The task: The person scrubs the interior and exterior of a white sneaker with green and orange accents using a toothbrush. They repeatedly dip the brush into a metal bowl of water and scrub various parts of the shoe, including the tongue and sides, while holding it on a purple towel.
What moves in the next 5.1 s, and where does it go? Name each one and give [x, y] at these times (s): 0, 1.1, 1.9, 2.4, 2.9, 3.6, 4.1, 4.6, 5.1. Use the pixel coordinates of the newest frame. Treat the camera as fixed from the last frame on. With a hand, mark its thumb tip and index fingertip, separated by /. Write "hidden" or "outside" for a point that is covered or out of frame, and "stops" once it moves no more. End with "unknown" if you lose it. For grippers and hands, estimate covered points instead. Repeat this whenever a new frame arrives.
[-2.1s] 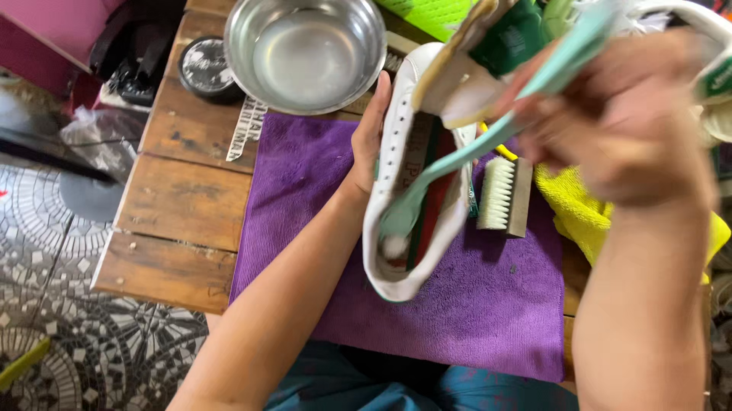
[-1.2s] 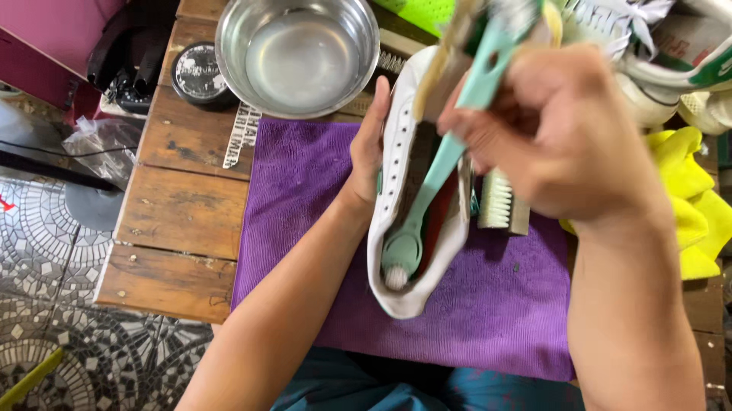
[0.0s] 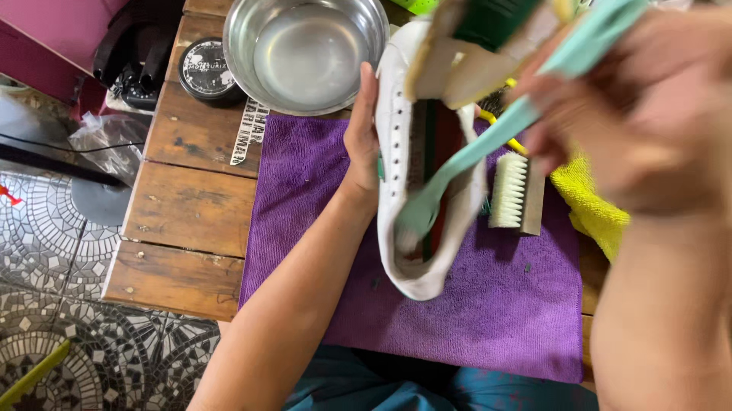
white unlaced sneaker with green and orange accents: [429, 160] [444, 165] [436, 166] [432, 166] [434, 163] [437, 168] [442, 168] [443, 175] [443, 180]
mint green long-handled brush: [509, 126] [507, 226] [487, 233] [484, 212] [491, 221] [490, 204] [495, 199] [490, 171] [485, 198]
left hand: [367, 85]/[386, 56] [375, 83]/[420, 82] [364, 87]/[400, 68] [360, 96]/[390, 71] [356, 92]/[387, 65] [366, 91]/[398, 66] [376, 92]/[407, 69] [389, 90]/[431, 73] [391, 90]/[439, 93]
right hand: [526, 67]/[530, 85] [582, 300]/[528, 242] [527, 288]/[519, 255] [522, 260]/[525, 262] [544, 291]/[528, 265] [519, 246]/[520, 237] [528, 240]/[529, 238] [516, 207]/[519, 198] [502, 243]/[505, 221]

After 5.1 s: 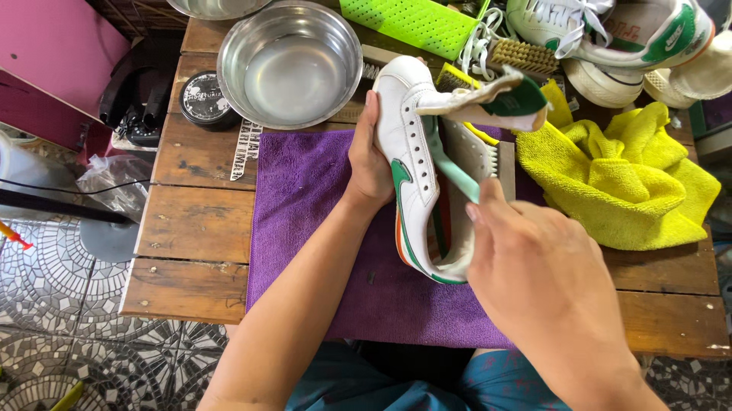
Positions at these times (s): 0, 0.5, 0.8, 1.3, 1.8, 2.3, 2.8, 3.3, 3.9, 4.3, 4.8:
white unlaced sneaker with green and orange accents: [426, 171] [423, 163] [433, 157] [437, 168] [421, 157] [431, 166] [424, 177] [421, 198] [411, 189] [416, 193] [413, 195]
mint green long-handled brush: [460, 179] [447, 174] [453, 179] [463, 187] [459, 226] [461, 219] [470, 221] [466, 190] [426, 191] [437, 176] [429, 196]
left hand: [371, 94]/[414, 93] [369, 117]/[365, 93] [379, 101]/[388, 85] [378, 96]/[410, 67] [350, 91]/[374, 73] [371, 94]/[403, 83] [373, 99]/[407, 84] [420, 100]/[445, 124] [418, 92]/[449, 118] [426, 97]/[448, 121] [426, 100]/[426, 144]
right hand: [478, 216]/[481, 198] [459, 197]/[466, 199] [473, 188]/[476, 211] [478, 212]/[486, 233] [488, 263]/[485, 235] [485, 253]/[492, 237] [506, 246]/[506, 250] [469, 197]/[563, 190] [409, 199]/[464, 170] [427, 168]/[453, 126] [419, 204]/[487, 185]

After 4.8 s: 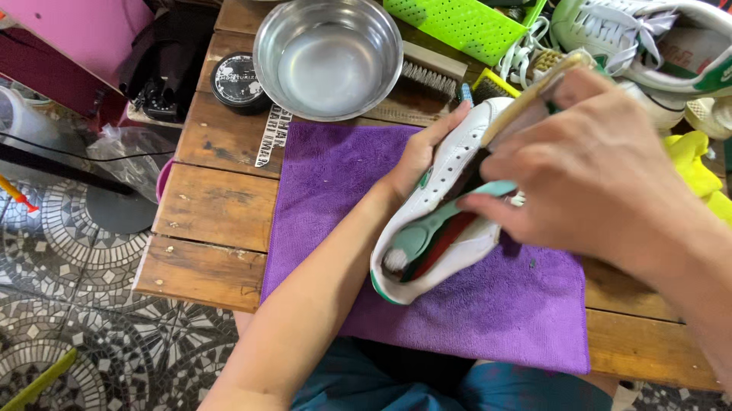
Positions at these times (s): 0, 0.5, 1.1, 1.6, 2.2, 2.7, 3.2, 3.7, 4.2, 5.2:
white unlaced sneaker with green and orange accents: [444, 200] [452, 204] [456, 208] [448, 208] [448, 208] [441, 204] [448, 205] [441, 188] [456, 201] [464, 131]
mint green long-handled brush: [463, 203] [483, 193] [463, 252] [441, 239] [448, 249] [435, 241] [517, 156] [626, 76] [384, 93] [372, 103]
left hand: [469, 105]/[464, 150] [473, 108]/[493, 144] [479, 110]/[493, 144] [477, 108]/[495, 148] [477, 106]/[493, 140] [466, 106]/[502, 136] [467, 111]/[477, 153] [445, 85]/[510, 122] [434, 97]/[458, 96] [434, 103]/[432, 106]
right hand: [452, 211]/[526, 198] [483, 186]/[523, 169] [473, 230]/[543, 224] [443, 216]/[497, 205] [462, 229]/[525, 221] [449, 203]/[502, 221] [498, 133]/[535, 125] [686, 68]/[700, 86] [418, 111]/[416, 102] [412, 117]/[409, 109]

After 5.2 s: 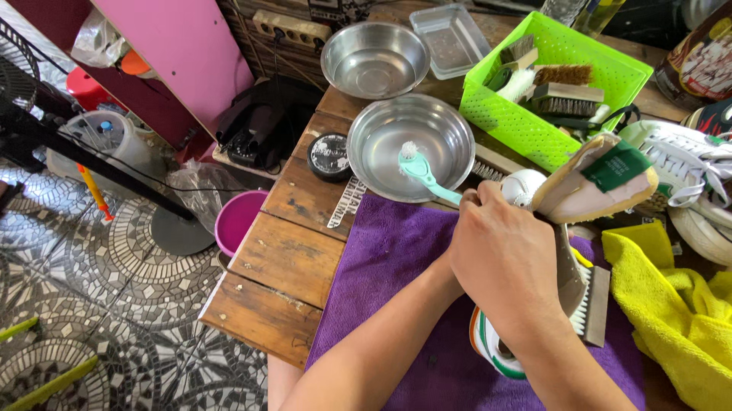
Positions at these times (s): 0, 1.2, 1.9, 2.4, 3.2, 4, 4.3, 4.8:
white unlaced sneaker with green and orange accents: [528, 234] [562, 249] [553, 249] [514, 256] [468, 278] [453, 360] [465, 355] [487, 321]
mint green long-handled brush: [440, 191] [435, 255] [424, 283] [639, 270] [553, 385] [507, 398] [502, 390] [504, 367]
left hand: [502, 205]/[499, 206] [546, 208]/[544, 190] [527, 200]/[541, 197] [454, 185]/[511, 175] [419, 247]/[386, 229] [390, 387]/[417, 363] [417, 352]/[418, 331] [431, 321]/[440, 300]
right hand: [476, 209]/[474, 202] [502, 315]/[468, 250] [484, 316]/[468, 304] [728, 300]/outside outside/[603, 399] outside/[536, 406] outside/[529, 398] outside/[533, 381]

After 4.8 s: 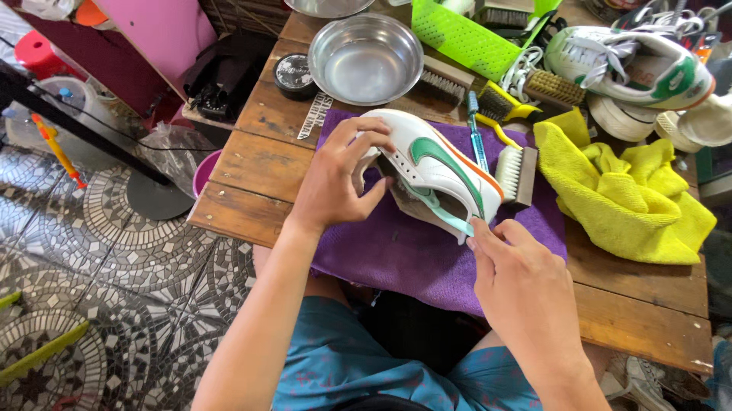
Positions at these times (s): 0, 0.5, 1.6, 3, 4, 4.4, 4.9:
mint green long-handled brush: [448, 218] [426, 218] [417, 227] [423, 239] [405, 212] [411, 215] [428, 224]
left hand: [386, 180]/[390, 154] [401, 176]/[390, 158] [392, 172]/[385, 159] [392, 175]/[380, 164] stops
right hand: [478, 244]/[471, 225] [472, 264]/[446, 227] [454, 286]/[433, 238] [470, 289]/[439, 247] [441, 251]/[415, 214] [438, 257]/[417, 215] [456, 274]/[436, 229]

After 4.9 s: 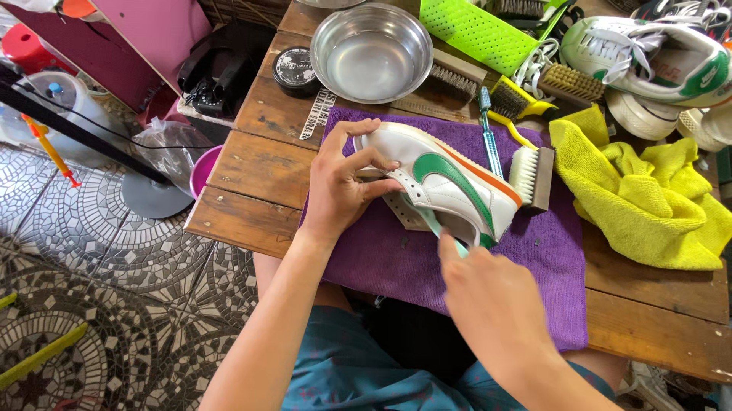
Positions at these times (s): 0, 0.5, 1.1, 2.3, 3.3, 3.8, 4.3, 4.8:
mint green long-handled brush: [438, 228] [449, 240] [413, 218] [428, 244] [422, 232] [435, 242] [422, 230] [411, 215]
right hand: [468, 281]/[446, 234] [489, 295]/[462, 245] [453, 263]/[424, 243] [475, 298]/[441, 251] [464, 282]/[434, 240] [486, 294]/[448, 247] [465, 279]/[435, 235] [450, 260]/[422, 221]

